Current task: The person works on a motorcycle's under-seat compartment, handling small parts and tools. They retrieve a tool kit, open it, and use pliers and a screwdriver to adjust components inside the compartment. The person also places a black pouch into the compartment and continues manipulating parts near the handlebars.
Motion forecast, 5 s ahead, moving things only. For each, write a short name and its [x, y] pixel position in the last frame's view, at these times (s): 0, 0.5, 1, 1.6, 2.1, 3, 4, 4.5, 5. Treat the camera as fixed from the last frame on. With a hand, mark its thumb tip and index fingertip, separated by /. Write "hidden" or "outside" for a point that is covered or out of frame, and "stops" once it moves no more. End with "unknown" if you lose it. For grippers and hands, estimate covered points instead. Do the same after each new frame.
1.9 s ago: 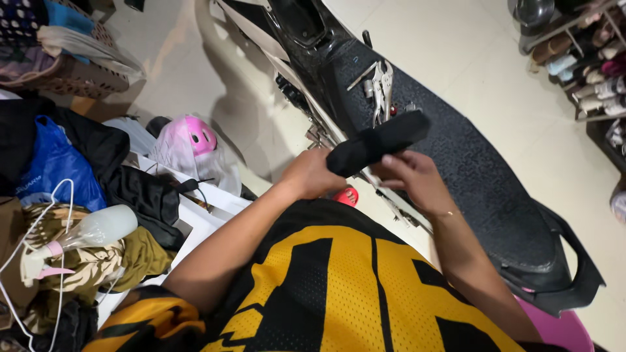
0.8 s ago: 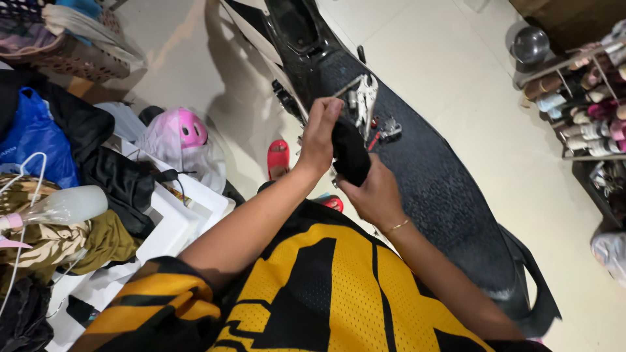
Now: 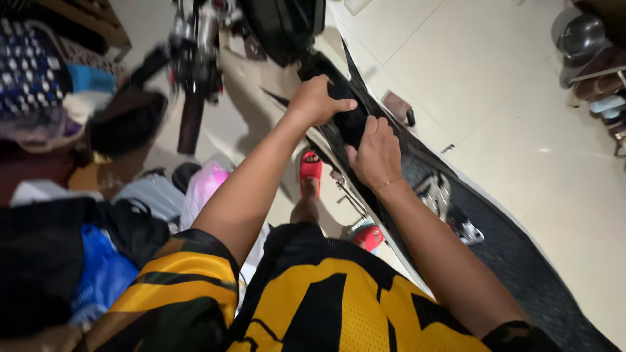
black pouch: [349, 117] [336, 106] [336, 93] [331, 83] [341, 101] [328, 85] [378, 71] stops
left hand: [353, 104]/[329, 89] [337, 86]/[320, 86] [334, 78]/[316, 82] [326, 77]/[329, 70] [327, 84]/[329, 81] [311, 111]/[314, 97] [399, 214]/[391, 205] [394, 218]/[387, 203] [421, 208]/[405, 199]
right hand: [347, 147]/[367, 119] [341, 130]/[356, 101] [338, 122]/[351, 96] [324, 99]/[341, 68] [319, 139]/[326, 142] [319, 109]/[322, 113] [450, 244]/[471, 240] [460, 227]/[470, 220] [465, 221]/[472, 211]

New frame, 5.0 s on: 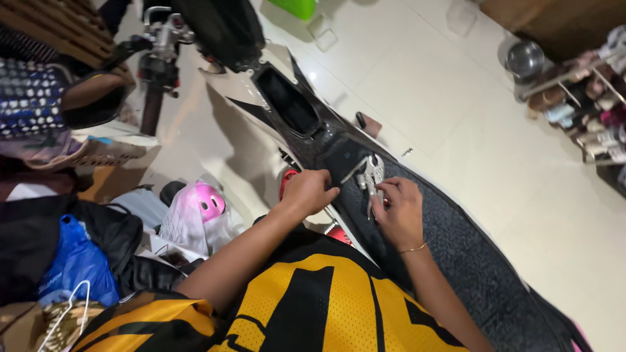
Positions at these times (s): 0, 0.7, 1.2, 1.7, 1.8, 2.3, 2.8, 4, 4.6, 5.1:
orange-handled screwdriver: hidden outside outside outside outside outside outside [265, 126] [264, 117] [273, 120]
left hand: [337, 191]/[326, 185] [251, 39]/[252, 41] outside outside outside outside [225, 96]/[229, 92] [259, 114]/[264, 114] [259, 103]/[266, 103] [270, 102]/[274, 93]
right hand: [374, 197]/[378, 188] [283, 17]/outside outside outside outside outside outside [254, 119]/[261, 117] [256, 111]/[261, 108] [273, 119]/[279, 114]

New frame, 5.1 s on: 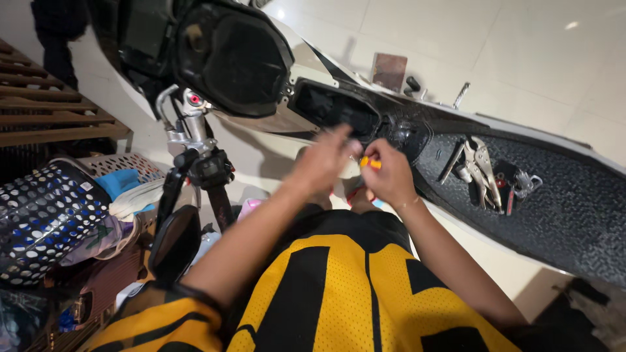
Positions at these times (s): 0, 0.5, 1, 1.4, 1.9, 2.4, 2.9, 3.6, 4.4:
orange-handled screwdriver: [366, 162] [353, 127] [339, 122] [338, 121] [337, 123] [340, 125] [345, 126] [346, 132] [355, 119]
left hand: [355, 146]/[344, 127] [329, 114]/[341, 70] [332, 98]/[338, 68] [332, 108]/[340, 68] [334, 92]/[340, 69] [333, 107]/[342, 75] [342, 103]/[347, 68] [343, 95]/[348, 73] [366, 146]/[344, 119]
right hand: [365, 161]/[368, 152] [354, 137]/[361, 124] [349, 132]/[351, 120] [353, 129]/[351, 121] [350, 129]/[359, 126] [349, 134]/[362, 131] [353, 128]/[361, 131] [354, 133]/[363, 131] [364, 140]/[366, 110]

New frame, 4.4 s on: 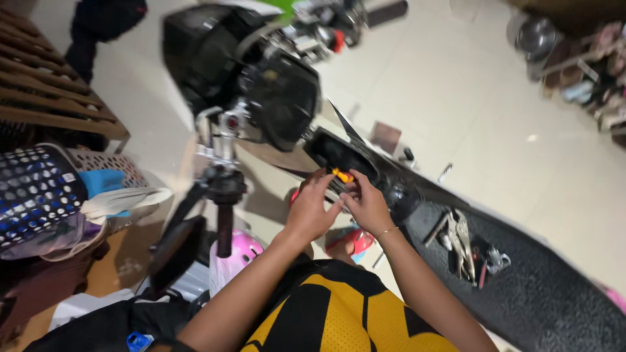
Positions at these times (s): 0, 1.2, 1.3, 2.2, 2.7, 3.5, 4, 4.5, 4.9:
black hinged compartment lid: [282, 100] [330, 149] [322, 144] [86, 37] stops
left hand: [343, 200]/[331, 173] [320, 194]/[322, 185] [314, 192]/[316, 179] [368, 212]/[363, 186] [486, 320]/[486, 294] [497, 329]/[494, 302] [397, 313]/[390, 294] outside outside
right hand: [344, 196]/[352, 171] [367, 142]/[355, 122] [357, 138]/[349, 113] [385, 250]/[395, 216] [494, 341]/[495, 301] [526, 344]/[536, 323] [487, 310]/[499, 285] outside/[290, 325] outside

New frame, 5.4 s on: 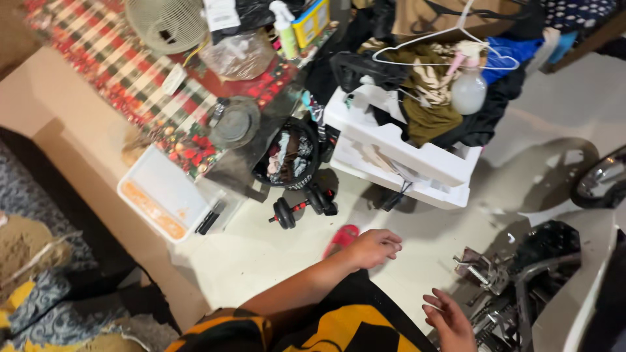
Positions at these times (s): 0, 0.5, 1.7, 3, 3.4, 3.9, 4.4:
left hand: [396, 248]/[398, 245] [383, 249]/[390, 240] [493, 302]/[498, 302] outside outside outside outside
right hand: [428, 306]/[435, 289] [445, 277]/[450, 257] outside outside outside outside outside

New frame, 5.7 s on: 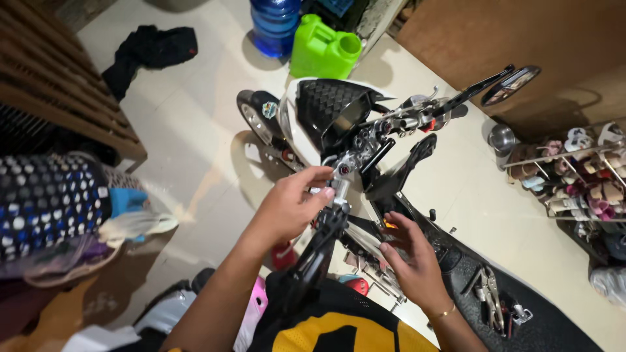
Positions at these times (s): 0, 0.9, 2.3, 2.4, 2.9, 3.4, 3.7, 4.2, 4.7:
black hinged compartment lid: [403, 168] [421, 179] [434, 208] [433, 209] [427, 174] [474, 218] stops
silver locking pliers: [491, 295] [491, 295] [491, 295] [491, 295] [491, 295] [491, 295] [491, 295] [457, 292] [460, 297]
left hand: [331, 189]/[332, 169] [319, 191]/[322, 179] [322, 196]/[326, 182] [321, 195]/[324, 180] [313, 202]/[315, 184] [402, 281]/[401, 254] [449, 318]/[443, 297] [432, 302]/[424, 291] [405, 287]/[395, 279]
right hand: [382, 244]/[390, 213] [413, 200]/[423, 203] [406, 233]/[413, 235] [406, 234]/[411, 241] [364, 195]/[375, 186] [402, 254]/[417, 234] [449, 305]/[456, 294] [443, 306]/[457, 306] [447, 309]/[459, 306]

